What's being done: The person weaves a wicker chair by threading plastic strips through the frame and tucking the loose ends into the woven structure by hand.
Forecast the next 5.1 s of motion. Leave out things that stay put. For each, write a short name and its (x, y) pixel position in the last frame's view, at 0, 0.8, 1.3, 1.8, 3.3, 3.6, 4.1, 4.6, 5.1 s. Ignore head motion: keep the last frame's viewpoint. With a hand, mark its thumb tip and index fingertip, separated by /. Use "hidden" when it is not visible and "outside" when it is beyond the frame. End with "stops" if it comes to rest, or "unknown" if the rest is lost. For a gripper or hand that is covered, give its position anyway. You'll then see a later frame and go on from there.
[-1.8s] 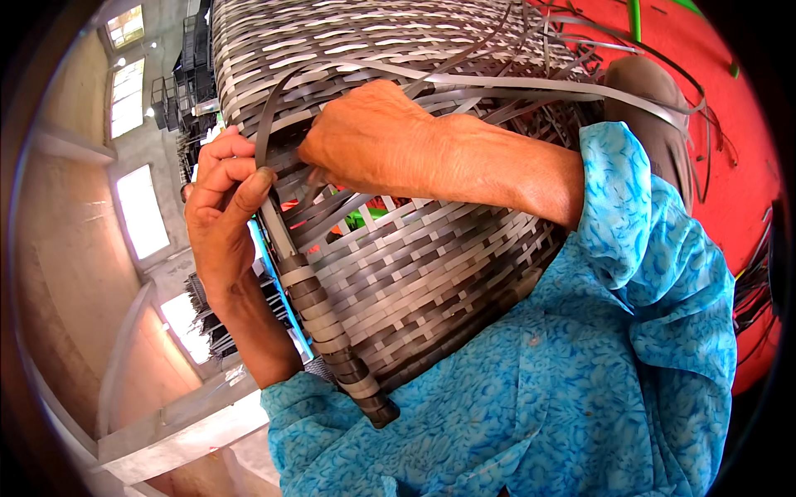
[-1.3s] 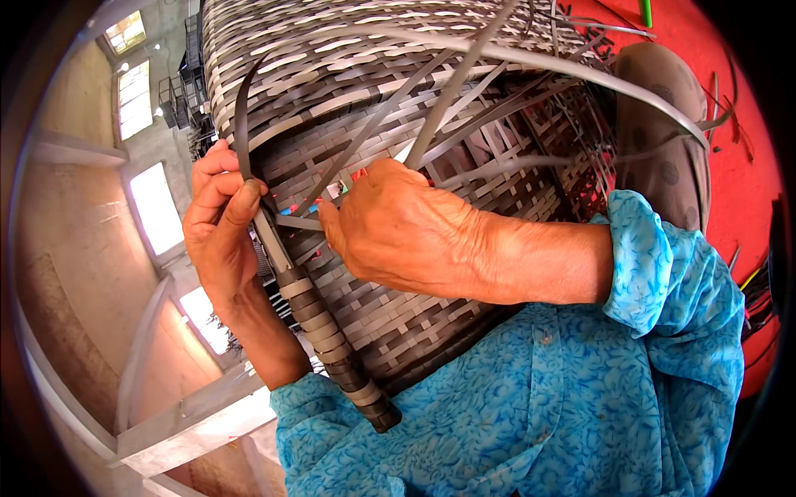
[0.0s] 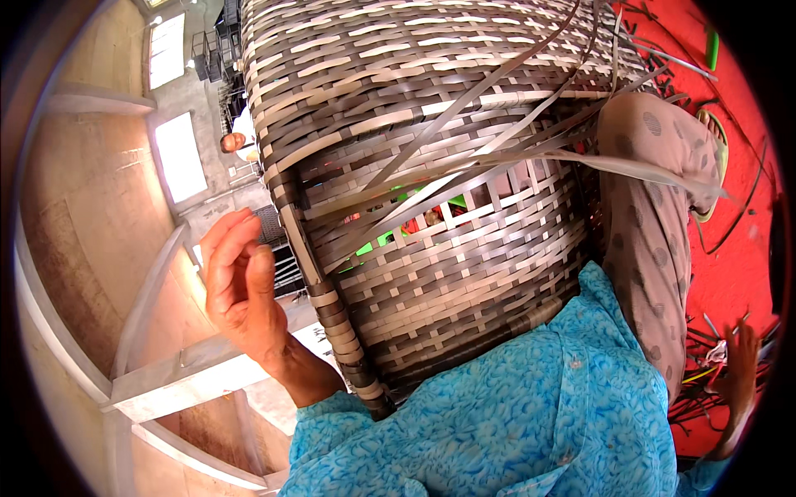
woven wicker chair panel: (429, 180) (427, 173) (437, 137) (431, 150) (410, 141) (409, 136) (394, 144) (397, 153) (395, 155)
long grey-brown plastic strip: (597, 162) (595, 236) (452, 312) (445, 312) (320, 163) (296, 159) (198, 165) (312, 79) (605, 158)
left hand: (267, 250)/(249, 222) (339, 272)/(323, 240) (373, 295)/(349, 279) (371, 297)/(347, 283) (285, 191)/(273, 178) (307, 179)/(290, 166) (262, 185)/(276, 163) (276, 214)/(292, 188) (294, 253)/(301, 205)
right hand: (708, 376)/(732, 308) (401, 289)/(400, 275) (339, 209)/(348, 200) (347, 211)/(342, 211) (318, 164)/(357, 153) (269, 163)/(327, 155) (155, 211)/(122, 143) unknown

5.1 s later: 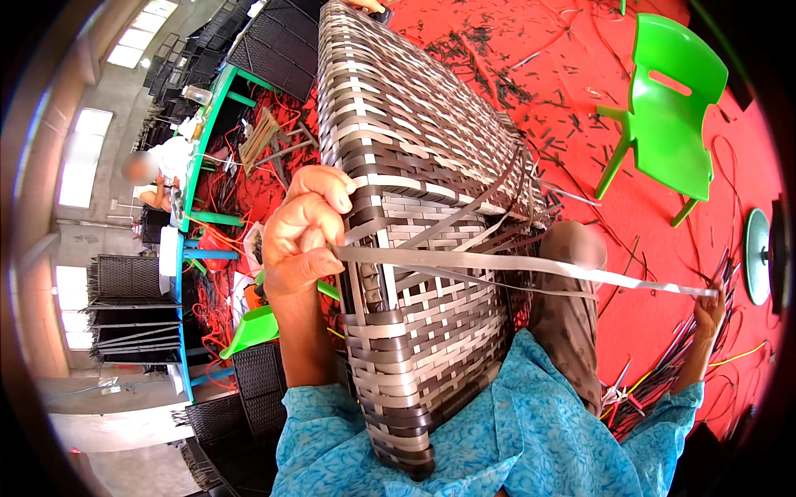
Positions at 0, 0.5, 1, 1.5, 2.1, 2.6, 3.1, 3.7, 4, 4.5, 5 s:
woven wicker chair panel: (417, 230) (422, 228) (420, 228) (420, 226) (425, 226) (421, 224) (418, 223) (418, 224) (419, 224) (412, 207) (411, 205)
long grey-brown plastic strip: (522, 263) (509, 304) (506, 333) (475, 246) (453, 180) (438, 206) (438, 207) (445, 206) (461, 193) (505, 371) (499, 368)
left hand: (338, 284)/(336, 243) (322, 264)/(329, 247) (320, 264)/(323, 249) (327, 277)/(327, 269) (299, 264)/(311, 247) (295, 269)/(311, 250) (295, 267)/(312, 250) (295, 266)/(312, 249) (322, 298)/(321, 277) (425, 352)/(424, 323) (426, 354)/(420, 324)
right hand: (721, 287)/(719, 288) (720, 384)/(717, 380) (714, 420)/(710, 414) (722, 328)/(719, 320) (558, 199)/(548, 187) (524, 200)/(516, 199) (521, 199)/(512, 203) (514, 199)/(506, 201) (471, 183)/(453, 186) (432, 224)/(419, 233) (418, 237)/(405, 246)

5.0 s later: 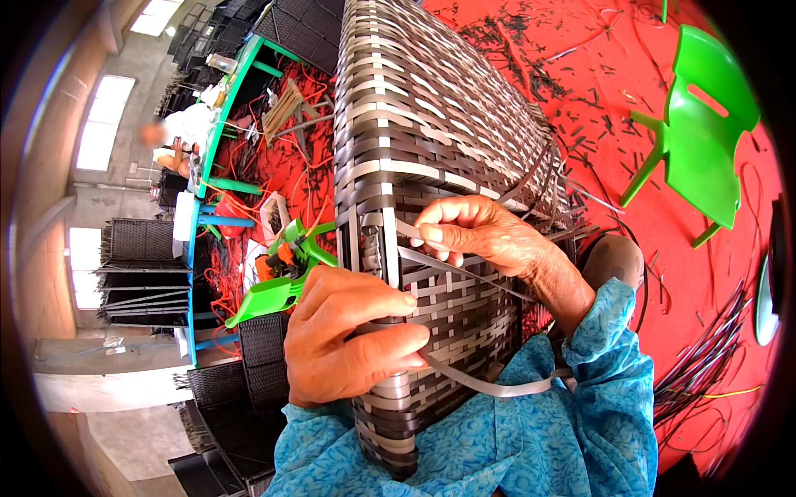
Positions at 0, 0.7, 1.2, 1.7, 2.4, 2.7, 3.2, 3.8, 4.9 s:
woven wicker chair panel: (425, 199) (441, 230) (441, 230) (441, 230) (441, 230) (441, 230) (441, 230) (433, 224) (426, 195)
long grey-brown plastic strip: (498, 389) (471, 261) (473, 258) (472, 266) (371, 206) (450, 207) (331, 202) (368, 212) (374, 217)
left hand: (422, 365)/(419, 336) (370, 238)/(359, 209) (367, 233)/(368, 211) (385, 223)/(363, 217) (156, 226)/(150, 215) (352, 242)/(353, 193) (165, 210)/(157, 193) (243, 228)/(193, 192) (381, 244)/(358, 205)
right hand: (430, 234)/(416, 241) (428, 226)/(419, 238) (438, 224)/(427, 238) (416, 216)/(408, 226) (561, 189)/(558, 174) (550, 180)/(544, 164) (471, 223)/(473, 202) (419, 235)/(419, 219) (404, 241)/(381, 220)

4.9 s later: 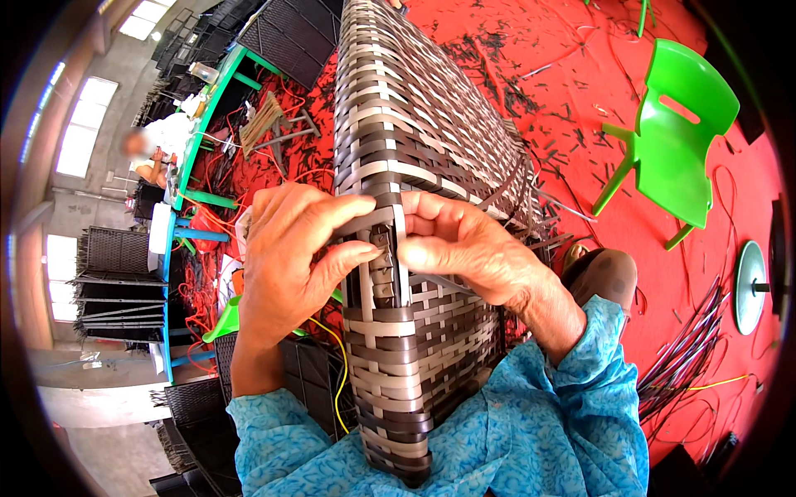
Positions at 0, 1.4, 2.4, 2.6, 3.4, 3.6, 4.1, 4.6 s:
woven wicker chair panel: (417, 199) (386, 223) (447, 232) stops
long grey-brown plastic strip: (367, 220) (385, 217) (409, 216) (334, 187) (290, 78) (329, 179) (257, 220) (206, 115)
left hand: (373, 247)/(351, 209) (346, 221)/(352, 249) (376, 242)/(374, 246) (278, 195)/(276, 177) (270, 248)/(270, 244) (242, 225)/(240, 216) (160, 143)/(139, 122) (188, 184)/(174, 172)
right hand: (397, 242)/(372, 224) (411, 224)/(388, 207) (396, 161)/(394, 119) (265, 186)/(309, 164) (153, 135)/(228, 144) (222, 129)/(258, 98) (194, 143)/(231, 139) unknown

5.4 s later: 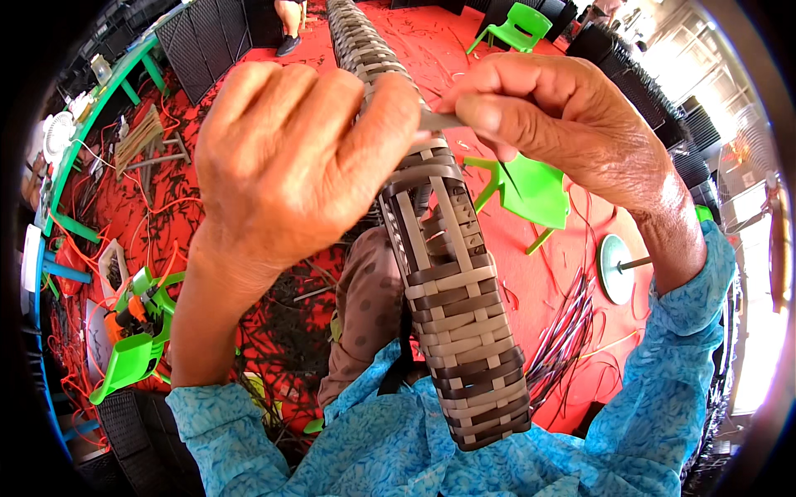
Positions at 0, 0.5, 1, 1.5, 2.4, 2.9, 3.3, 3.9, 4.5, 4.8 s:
woven wicker chair panel: (429, 217) (429, 217) (429, 217) (429, 217) (429, 217) (429, 217) (429, 217) (423, 196) (414, 204) (398, 209)
long grey-brown plastic strip: (435, 121) (282, 137) (297, 105) (313, 107) (376, 204) (350, 203) (386, 212) (409, 196) (400, 212) (379, 212)
left hand: (366, 117)/(375, 83) (391, 249)/(384, 220) (402, 241)/(389, 200) (404, 237)/(393, 197) (145, 288)/(138, 285) (252, 237)/(258, 218) (256, 284)/(236, 246) (377, 212)/(366, 197) (387, 224)/(363, 193) (387, 225)/(362, 193)
right hand: (460, 113)/(443, 111) (491, 200)/(505, 210) (502, 187)/(501, 208) (483, 197)/(490, 214) (534, 164)/(527, 148) (533, 134)/(503, 107) (501, 196)/(494, 158) (456, 171)/(449, 143) (484, 172)/(448, 157) (467, 187)/(429, 191)

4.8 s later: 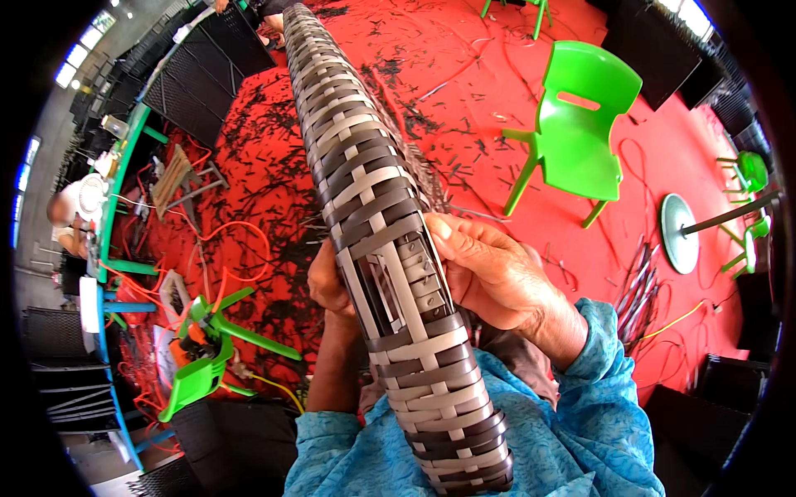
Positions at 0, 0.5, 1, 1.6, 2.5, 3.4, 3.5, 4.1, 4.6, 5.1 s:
woven wicker chair panel: (391, 236) (370, 244) (359, 244) (359, 249) (365, 246) (426, 226) (442, 224) (453, 213) (444, 215) (439, 213)
long grey-brown plastic strip: (373, 241) (318, 257) (297, 246) (284, 251) (293, 266) (403, 227) (404, 231) (442, 222) (425, 228) (419, 231)
left hand: (391, 247)/(356, 221) (351, 304)/(307, 282) (321, 368)/(277, 353) (311, 378)/(268, 364) (320, 369)/(284, 355) (408, 246)/(378, 224) (417, 240)/(396, 221) (442, 235)/(427, 216) (436, 236)/(416, 217) (430, 235)/(412, 220)
right hand: (442, 216)/(399, 228) (387, 250)/(340, 259) (350, 240)/(314, 272) (346, 258)/(304, 273) (329, 241)/(317, 266) (447, 194)/(419, 194) (475, 187)/(440, 182) (538, 178)/(491, 174) (486, 199)/(476, 172) (473, 215)/(469, 172)

